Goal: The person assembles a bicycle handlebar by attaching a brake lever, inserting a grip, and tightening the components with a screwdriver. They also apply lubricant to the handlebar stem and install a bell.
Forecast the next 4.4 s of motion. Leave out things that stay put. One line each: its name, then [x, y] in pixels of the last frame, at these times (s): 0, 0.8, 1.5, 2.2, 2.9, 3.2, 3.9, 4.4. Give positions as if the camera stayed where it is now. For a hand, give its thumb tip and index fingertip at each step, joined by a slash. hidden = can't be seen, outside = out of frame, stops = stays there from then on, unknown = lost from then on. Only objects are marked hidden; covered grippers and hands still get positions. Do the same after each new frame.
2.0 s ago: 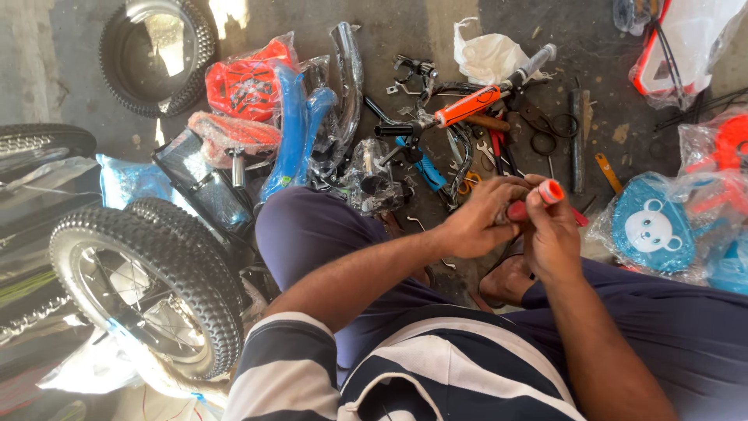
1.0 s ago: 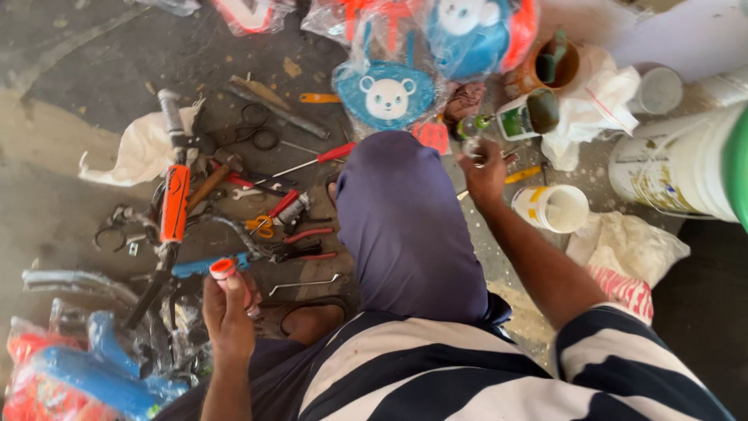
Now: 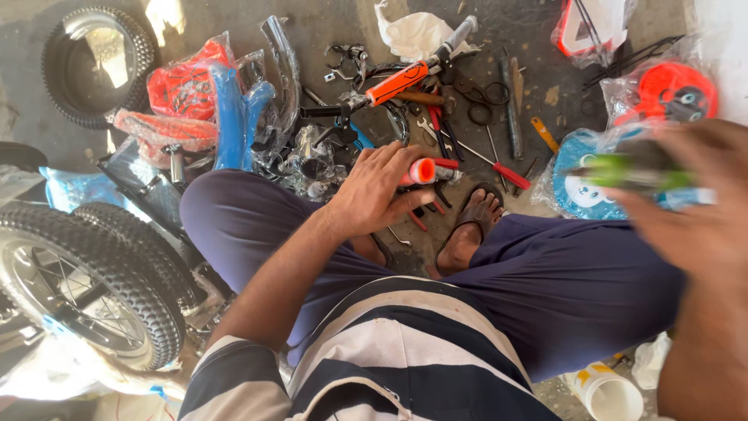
orange handlebar grip: [418, 173] [422, 172] [421, 172] [422, 174] [364, 169] [370, 176] [400, 181] [492, 155]
green-labelled lubricant bottle: hidden [500, 150] [494, 151] [491, 153] [673, 246] [617, 274] hidden hidden
left hand: [428, 198]/[425, 152] [421, 187]/[423, 150] [415, 184]/[418, 148] [412, 183]/[421, 146] [390, 180]/[377, 165] [392, 184]/[376, 163] [415, 198]/[414, 174] [478, 184]/[464, 128]

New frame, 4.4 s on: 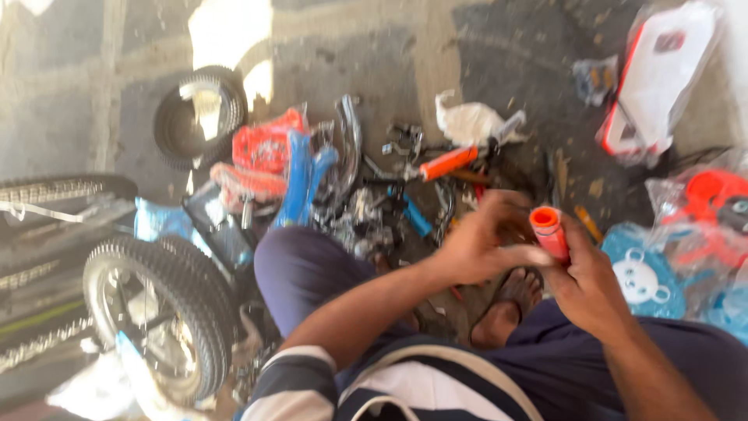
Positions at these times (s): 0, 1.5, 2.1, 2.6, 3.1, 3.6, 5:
orange handlebar grip: [549, 233] [492, 282] [471, 269] [475, 271] [448, 258] [449, 264] [448, 276]
handlebar with orange pad: [449, 163] [351, 172] [350, 186] [343, 175] [354, 194] [368, 190] [383, 155]
grey plastic-wrapped grip: [510, 126] [301, 170] [297, 182] [277, 156] [293, 187] [306, 172] hidden
left hand: [539, 253]/[526, 206] [401, 156]/[404, 157] [403, 175]/[404, 175] [404, 175]/[399, 173] [418, 186]/[415, 194] [430, 193]/[422, 201] [449, 196]/[445, 203]
right hand: [542, 258]/[557, 214] [473, 287]/[490, 261] [450, 274]/[474, 250] [452, 278]/[475, 267] [437, 267]/[456, 240] [443, 259]/[448, 252] [475, 231]/[481, 225]

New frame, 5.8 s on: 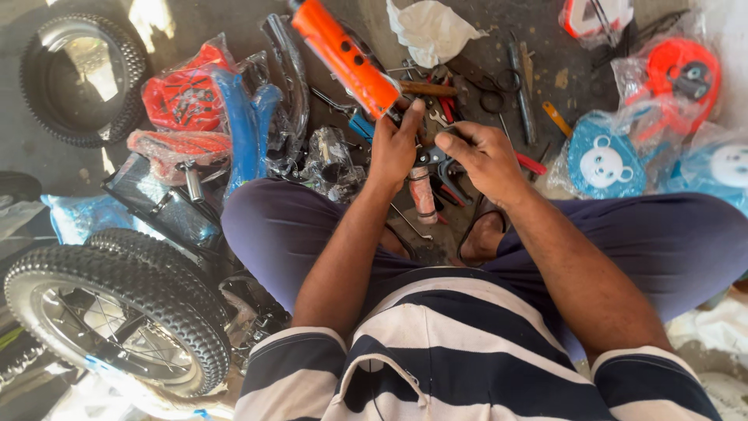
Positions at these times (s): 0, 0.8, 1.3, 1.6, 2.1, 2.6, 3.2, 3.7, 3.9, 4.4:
orange handlebar grip: [422, 194] [391, 199] hidden hidden hidden hidden hidden hidden hidden hidden
handlebar with orange pad: [346, 58] [347, 59] [526, 111] [498, 98] [439, 153] [382, 71] [346, 68] [309, 78] [309, 78] [304, 90]
grey plastic-wrapped grip: hidden hidden outside outside [551, 80] [471, 201] [415, 172] [418, 165] [423, 159] hidden
left hand: [419, 106]/[413, 109] [411, 140]/[400, 139] [459, 213]/[443, 184] [431, 205]/[406, 171] [350, 151]/[335, 118] [386, 122]/[378, 96] [345, 113]/[337, 101] [324, 106]/[317, 89] [326, 113]/[318, 97] [292, 116]/[297, 112]
right hand: [443, 136]/[441, 143] [478, 100]/[459, 112] [630, 64]/[610, 18] [663, 100]/[712, 68] [559, 169]/[540, 147] [416, 184]/[421, 167] [411, 190]/[424, 166] [414, 182]/[427, 156] [418, 169]/[428, 147] [663, 224]/[672, 219]

